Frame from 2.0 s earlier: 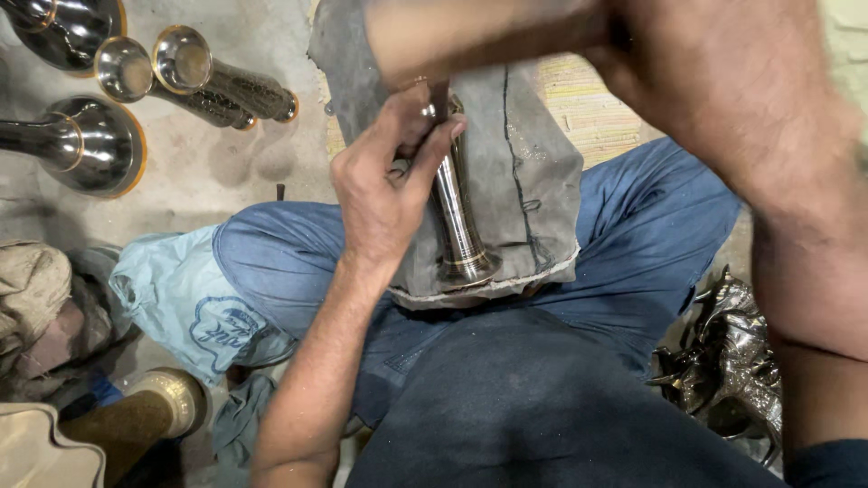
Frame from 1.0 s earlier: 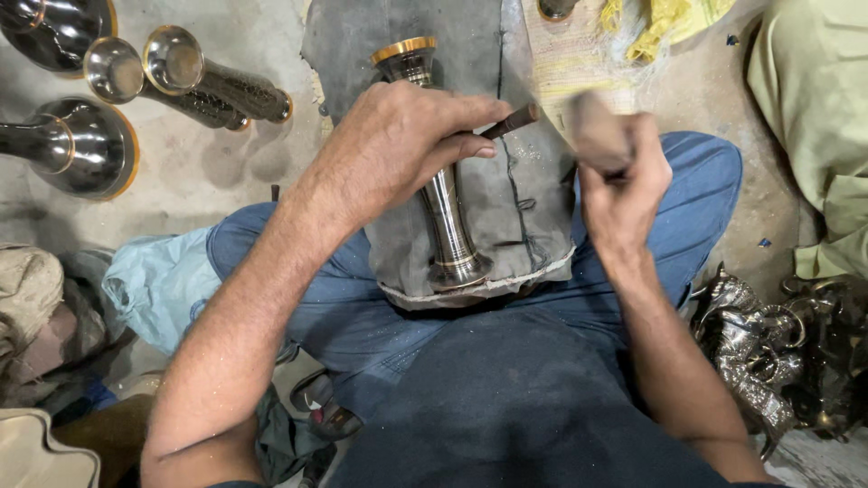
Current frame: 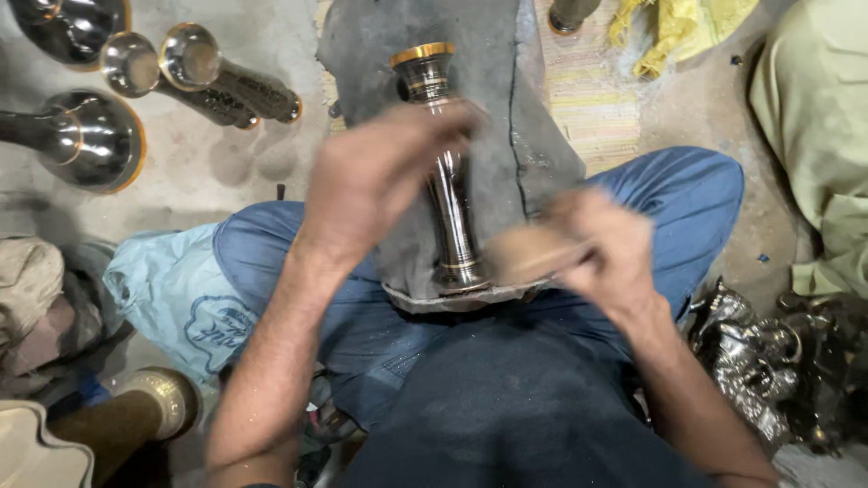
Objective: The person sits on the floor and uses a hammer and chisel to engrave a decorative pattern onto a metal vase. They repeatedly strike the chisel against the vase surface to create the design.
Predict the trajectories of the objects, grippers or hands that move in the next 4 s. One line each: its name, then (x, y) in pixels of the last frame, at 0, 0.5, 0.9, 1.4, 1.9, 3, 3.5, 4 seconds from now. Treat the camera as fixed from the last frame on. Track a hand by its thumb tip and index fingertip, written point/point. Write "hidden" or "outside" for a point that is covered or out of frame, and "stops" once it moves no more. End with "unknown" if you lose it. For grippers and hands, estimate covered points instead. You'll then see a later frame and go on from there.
wooden block mallet: (549, 251) (500, 287) (591, 142) (626, 178) (598, 151) (475, 38) hidden hidden
small steel chisel: (454, 131) (477, 120) (499, 111) (508, 152) (500, 145) (406, 118) (391, 119) (400, 140)
left hand: (446, 146)/(461, 112) (480, 146)/(480, 96) (492, 140)/(503, 94) (491, 167)/(517, 134) (493, 160)/(515, 123) (431, 129)/(409, 103) (414, 133)/(391, 109) (415, 142)/(386, 151)
right hand: (545, 236)/(551, 218) (520, 288)/(515, 252) (582, 182)/(608, 136) (604, 174)/(641, 153) (608, 150)/(646, 137) (542, 41)/(574, 16) unknown

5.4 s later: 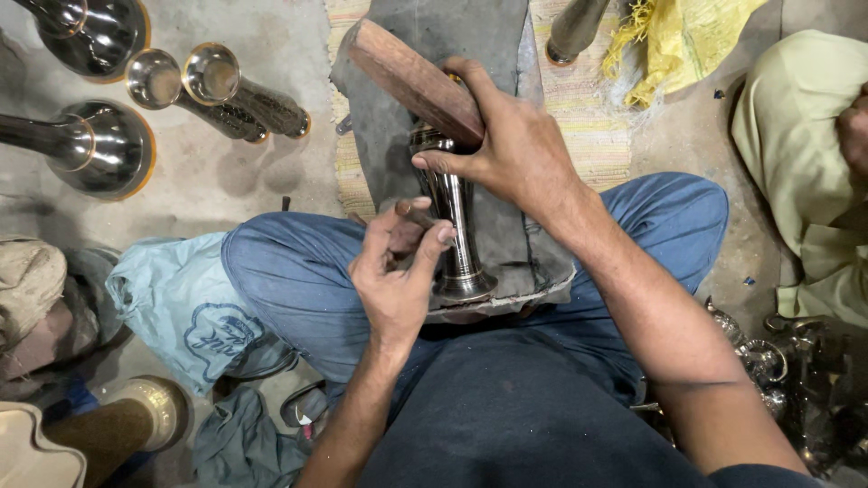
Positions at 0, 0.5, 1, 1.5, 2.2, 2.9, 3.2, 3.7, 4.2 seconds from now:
wooden block mallet: (434, 95) (492, 110) (534, 157) (544, 163) (554, 144) (585, 212) (635, 227) (599, 277) (553, 175)
small steel chisel: (426, 222) (456, 202) (435, 227) (441, 229) (463, 206) (512, 210) (520, 227) (518, 257) (455, 206)
left hand: (440, 227)/(415, 200) (472, 222)/(453, 186) (458, 223)/(431, 218) (462, 225)/(440, 218) (476, 223)/(459, 194) (511, 232)/(514, 194) (514, 248)/(531, 217) (501, 269)/(531, 244) (465, 225)/(456, 191)
right hand: (420, 164)/(450, 63) (478, 167)/(503, 99) (567, 162)/(562, 119) (577, 168)/(590, 127) (585, 176)/(597, 145) (584, 237)/(599, 219) (589, 255)/(605, 240) (586, 256)/(602, 259) (570, 177)/(577, 150)

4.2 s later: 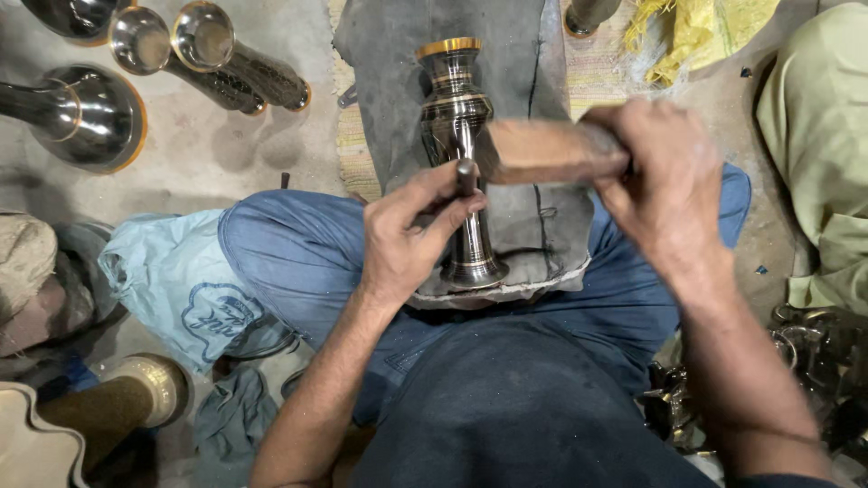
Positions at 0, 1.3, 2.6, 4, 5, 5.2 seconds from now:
wooden block mallet: (570, 152) (572, 140) (587, 176) (467, 133) (603, 128) (636, 127)
small steel chisel: (465, 183) (473, 190) (490, 219) (441, 205) (482, 187) (483, 190)
left hand: (475, 204)/(467, 167) (489, 209)/(475, 175) (491, 236)/(494, 203) (449, 208)/(433, 181) (490, 215)/(472, 184) (491, 212)/(475, 173)
right hand: (588, 154)/(597, 124) (605, 147)/(619, 117) (606, 186)/(626, 161) (580, 124)/(592, 112) unknown

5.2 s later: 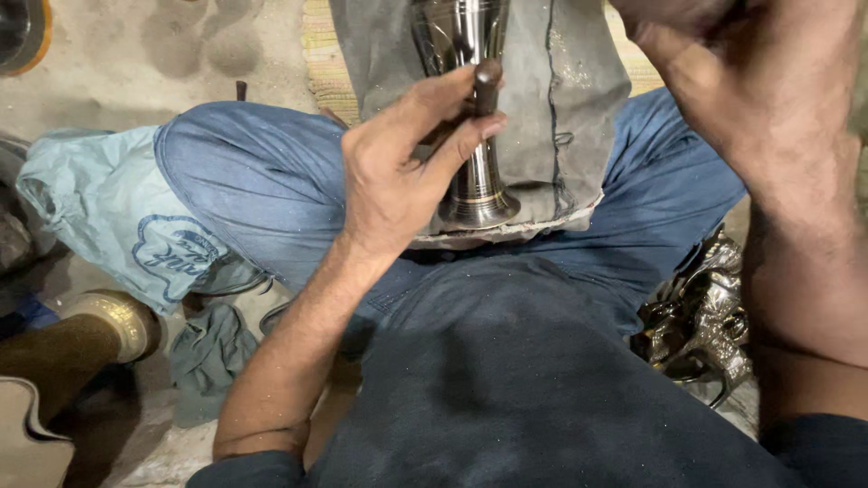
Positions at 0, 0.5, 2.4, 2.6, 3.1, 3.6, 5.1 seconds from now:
wooden block mallet: (685, 14) (632, 59) hidden (499, 236) (489, 237) (619, 102) (599, 40)
small steel chisel: (484, 95) (511, 106) (438, 140) (335, 148) (376, 126) (435, 115) (458, 117)
left hand: (493, 125)/(476, 71) (517, 132)/(517, 71) (448, 137)/(411, 132) (354, 144)/(326, 135) (397, 128)/(370, 126) (459, 129)/(432, 92) (475, 136)/(448, 101)
right hand: (656, 49)/(680, 25) (668, 78)/(705, 55) unknown

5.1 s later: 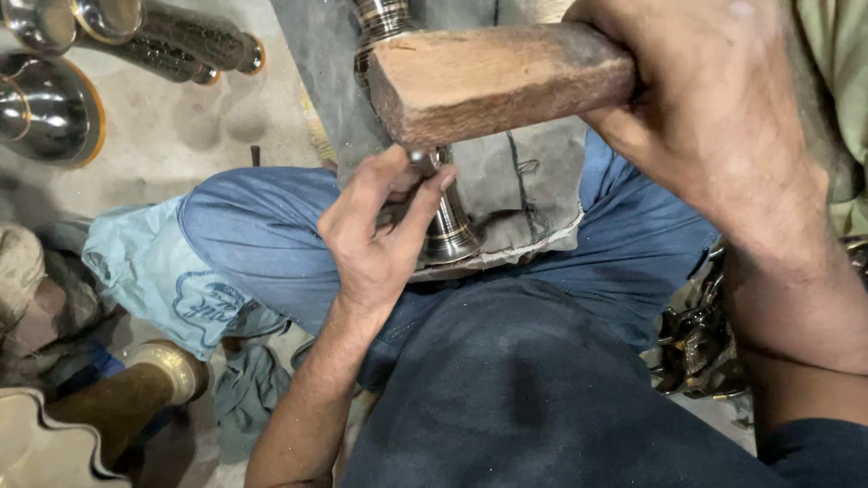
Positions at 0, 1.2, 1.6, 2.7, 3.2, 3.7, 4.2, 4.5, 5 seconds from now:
wooden block mallet: (536, 79) (649, 99) (676, 117) (631, 111) (587, 33) (541, 161) (506, 234) (583, 100) (600, 127)
small steel chisel: (423, 163) (489, 151) (506, 159) (485, 155) (449, 142) (393, 149) (421, 150) (438, 140) (469, 165)
slender black metal vase with gold rim: (418, 133) (418, 133) (418, 133) (418, 133) (418, 133) (418, 133) (412, 107) (413, 115) (413, 115)
left hand: (443, 177)/(410, 151) (494, 174)/(493, 122) (495, 192)/(506, 135) (480, 187)/(485, 138) (453, 178)/(432, 129) (411, 167)/(391, 131) (431, 171)/(415, 130) (446, 172)/(434, 125) (478, 186)/(477, 137)
right hand: (580, 82)/(593, 33) (606, 161)/(617, 148) (607, 166)/(624, 158) (623, 122)/(634, 121) (589, 98)/(598, 38) (544, 173)/(559, 149) (515, 255)/(517, 210) (605, 128)/(621, 91) (607, 119)/(640, 94)

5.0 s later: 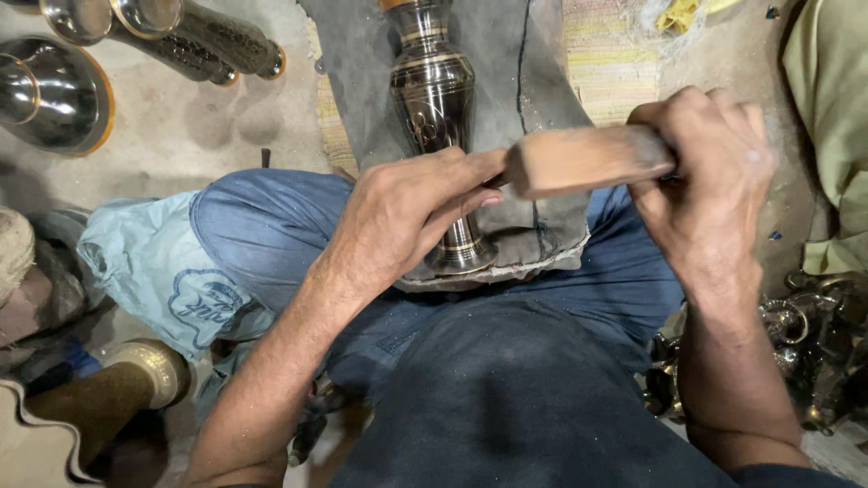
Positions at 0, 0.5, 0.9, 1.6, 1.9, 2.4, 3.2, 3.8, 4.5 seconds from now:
wooden block mallet: (610, 159) (573, 70) (457, 89) (435, 141) (421, 151) (514, 124) (537, 128) (557, 115) (585, 129)
small steel chisel: (491, 183) (448, 169) (414, 182) (420, 204) (424, 199) (446, 185) (450, 181) (454, 178) (490, 155)
left hand: (498, 203)/(501, 158) (460, 191)/(439, 152) (441, 193)/(414, 181) (444, 205)/(411, 196) (444, 204)/(415, 198) (465, 196)/(441, 168) (449, 196)/(413, 163) (465, 189)/(449, 167) (498, 180)/(487, 139)
right hand: (617, 152)/(649, 131) (587, 120)/(603, 75) (538, 79)/(533, 38) (514, 77)/(509, 54) (521, 92)/(521, 66) (574, 108)/(576, 57) (599, 115)/(604, 72) (599, 121)/(617, 76) (603, 147)/(625, 114)

